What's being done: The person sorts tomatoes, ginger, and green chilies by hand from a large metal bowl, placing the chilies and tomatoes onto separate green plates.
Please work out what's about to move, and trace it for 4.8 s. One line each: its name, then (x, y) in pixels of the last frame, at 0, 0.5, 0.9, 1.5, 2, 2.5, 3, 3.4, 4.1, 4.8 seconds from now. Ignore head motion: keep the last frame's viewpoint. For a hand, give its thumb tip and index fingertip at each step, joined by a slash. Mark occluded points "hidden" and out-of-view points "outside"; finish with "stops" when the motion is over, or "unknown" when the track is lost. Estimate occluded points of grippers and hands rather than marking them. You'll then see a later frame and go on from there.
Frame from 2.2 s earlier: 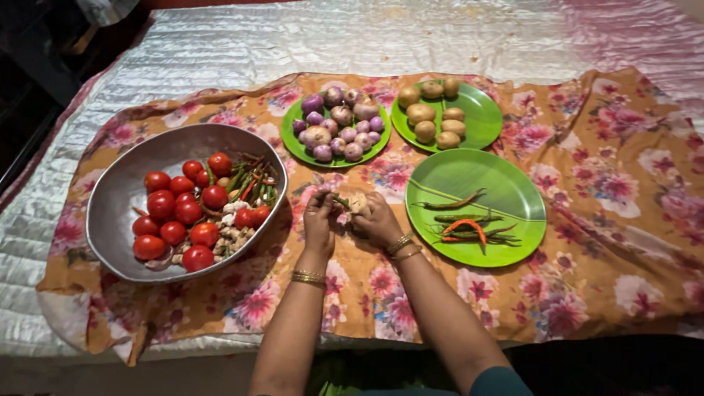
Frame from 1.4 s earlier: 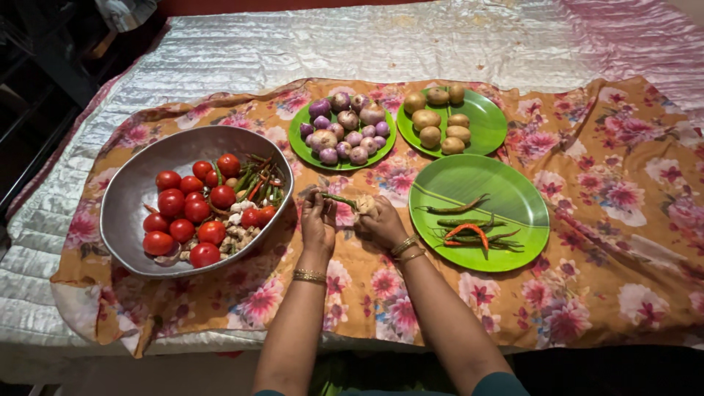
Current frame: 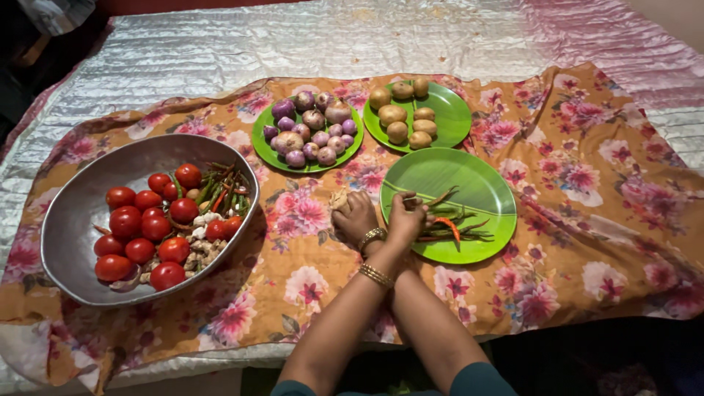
bunch of green and red chilies: (447, 224) (447, 224) (447, 218) (457, 218) (463, 211) (351, 165) (309, 195) (307, 198) (306, 211) (306, 211)
red tomato: (174, 250) (174, 250) (174, 250) (174, 250) (174, 250) (174, 250) (174, 250) (174, 250) (167, 240) (159, 230)
left hand: (424, 205)/(414, 196) (443, 249)/(425, 191) (432, 227)/(423, 207) (469, 242)/(448, 191) (454, 223)/(450, 211) (363, 176)/(341, 155) (320, 209)/(294, 191) (322, 211)/(289, 193) (180, 241)/(170, 241) (174, 238)/(149, 226)

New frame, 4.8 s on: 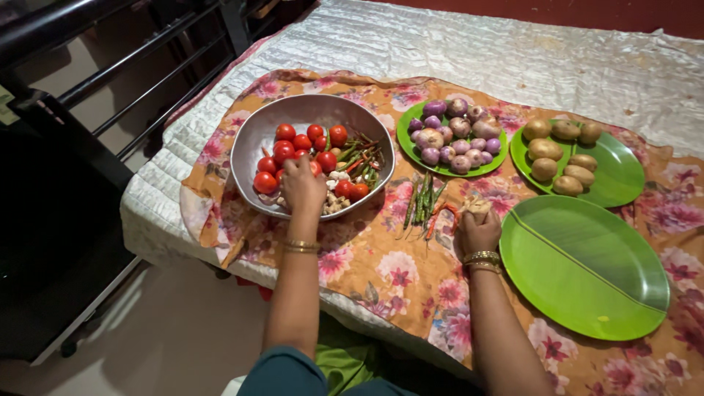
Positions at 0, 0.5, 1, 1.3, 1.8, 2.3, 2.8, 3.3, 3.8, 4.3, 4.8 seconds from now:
handful of ginger pieces: (477, 207) (499, 209) (490, 205) (491, 205) (497, 210) (500, 210) (498, 211) hidden hidden hidden (487, 209)
red tomato: (312, 168) (465, 212) (464, 207) (468, 205) (476, 209) (480, 208) (477, 211) (479, 215) (475, 207) (472, 214) (469, 207)
left hand: (319, 179)/(307, 162) (450, 199)/(462, 197) (452, 204)/(461, 196) (472, 218)/(461, 193) (478, 217)/(475, 197) (481, 224)/(477, 199) (482, 226)/(477, 200) (473, 213)/(475, 203) (462, 206)/(469, 200) (476, 212)/(473, 202) (459, 206)/(463, 195)
right hand: (467, 213)/(475, 210) (486, 213)/(511, 203) (486, 217)/(496, 192) (485, 214)/(494, 195) (497, 209)/(487, 198) (492, 206)/(491, 199) (500, 204)/(486, 202) (504, 205)/(490, 206) (481, 205)/(479, 199) (496, 202)/(482, 204) (467, 209)/(478, 199)

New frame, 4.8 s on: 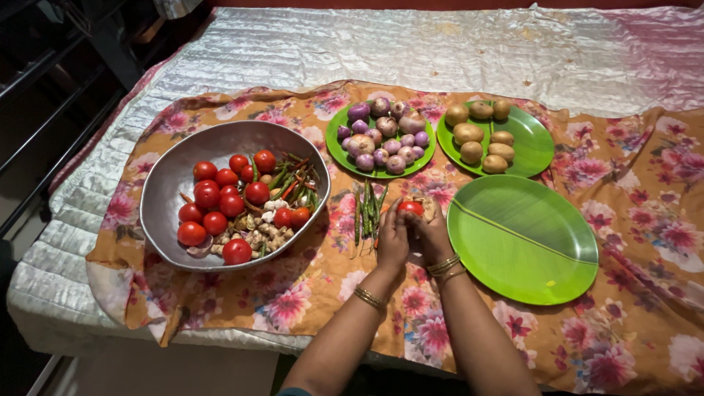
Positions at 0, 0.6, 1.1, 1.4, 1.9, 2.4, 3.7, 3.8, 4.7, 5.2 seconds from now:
red tomato: (410, 210) (406, 216) (408, 221) (409, 224) (412, 218) (410, 210) (416, 214) (417, 212) (419, 223) (412, 214)
left hand: (401, 212)/(402, 200) (420, 220)/(402, 201) (400, 212)/(407, 207) (392, 213)/(405, 207) (395, 213)/(405, 210) (404, 213)/(405, 207) (415, 233)/(397, 197) (413, 237)/(402, 199) (431, 234)/(413, 205) (412, 233)/(401, 196)
right hand: (409, 213)/(416, 200) (424, 202)/(419, 203) (414, 211)/(405, 201) (414, 217)/(404, 200) (418, 215)/(413, 197) (419, 207)/(415, 196) (419, 210)/(420, 196) (417, 211)/(422, 195) (431, 204)/(420, 207) (408, 218)/(413, 196)

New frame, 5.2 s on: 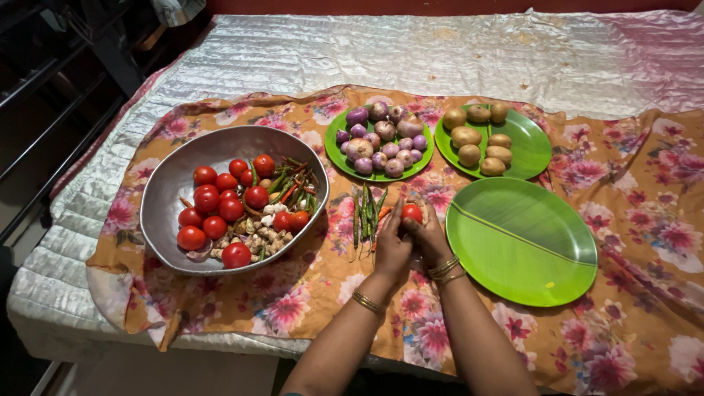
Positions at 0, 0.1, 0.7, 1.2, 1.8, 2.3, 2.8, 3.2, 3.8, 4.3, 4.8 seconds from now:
handful of ginger pieces: (424, 213) (426, 214) hidden hidden hidden hidden hidden (415, 229) stops
left hand: (412, 233)/(401, 196) (412, 234)/(404, 197) (428, 232)/(415, 200) (409, 222)/(406, 203) (424, 227)/(405, 201) (421, 226)/(403, 198) (406, 228)/(401, 197) (410, 222)/(400, 196) (410, 222)/(408, 207) (410, 220)/(406, 203) (414, 223)/(412, 208)
right hand: (407, 218)/(413, 196) (407, 219)/(413, 198) (439, 204)/(419, 210) (414, 210)/(406, 203) (433, 203)/(416, 204) (430, 197)/(418, 202) (415, 212)/(412, 202) (423, 204)/(406, 203) (423, 205)/(406, 202) (431, 204)/(411, 201) (425, 205)/(409, 203)

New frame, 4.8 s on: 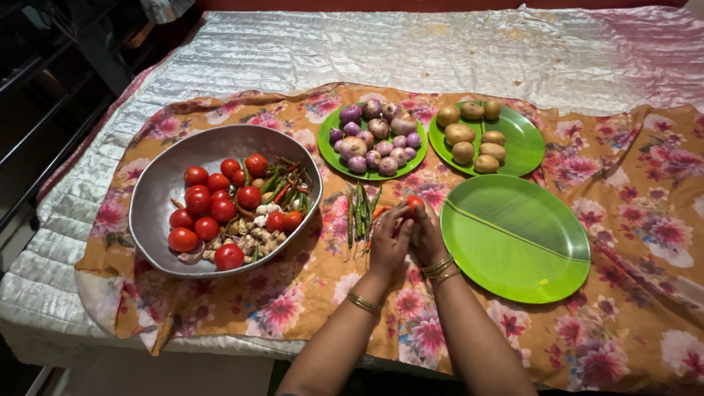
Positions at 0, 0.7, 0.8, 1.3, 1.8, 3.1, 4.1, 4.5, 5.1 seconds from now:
handful of ginger pieces: (415, 228) (414, 229) (414, 227) (416, 222) (418, 216) (419, 212) (422, 216) (424, 220) (415, 225)
left hand: (412, 223)/(410, 208) (407, 221)/(396, 195) (407, 225)/(401, 197) (410, 223)/(395, 196) (400, 218)/(392, 209) (394, 212)/(390, 210) (395, 213)/(400, 221) (395, 214)/(403, 223) (407, 213)/(398, 201)
right hand: (422, 205)/(406, 203) (422, 205)/(402, 200) (419, 207)/(401, 199) (413, 212)/(400, 200) (403, 219)/(410, 194) (397, 215)/(411, 197) (398, 223)/(412, 198) (402, 222)/(409, 201) (417, 210)/(411, 190)

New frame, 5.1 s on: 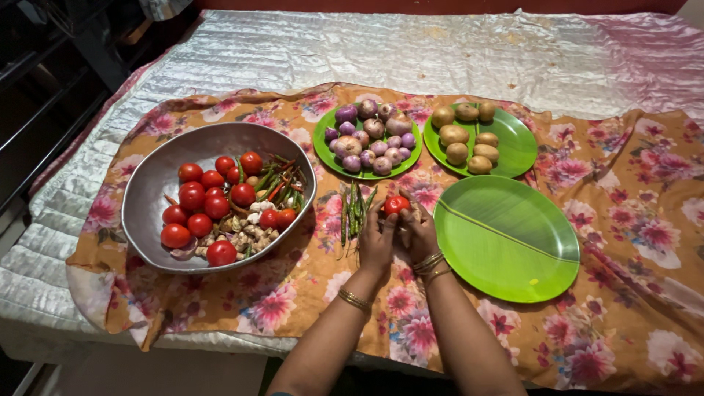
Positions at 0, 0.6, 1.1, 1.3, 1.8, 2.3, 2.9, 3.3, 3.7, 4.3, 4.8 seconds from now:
red tomato: (396, 207) (390, 207) (402, 215) (404, 215) (402, 220) (405, 223) (407, 223) (406, 219) stops
left hand: (395, 213)/(386, 202) (397, 220)/(384, 194) (408, 225)/(402, 204) (411, 227)/(403, 204) (413, 230)/(401, 203) (405, 225)/(407, 205) (417, 235)/(407, 204) (402, 221)/(404, 200) (392, 216)/(399, 203) (405, 222)/(401, 207) (394, 216)/(395, 207)
right hand: (405, 210)/(400, 191) (405, 209)/(399, 200) (416, 203)/(404, 202) (422, 202)/(406, 203) (416, 201)/(407, 205) (411, 204)/(411, 202) (422, 203)/(410, 206) (419, 202)/(406, 201) (403, 211)/(402, 204) (423, 201)/(416, 206) (410, 207)/(402, 201)

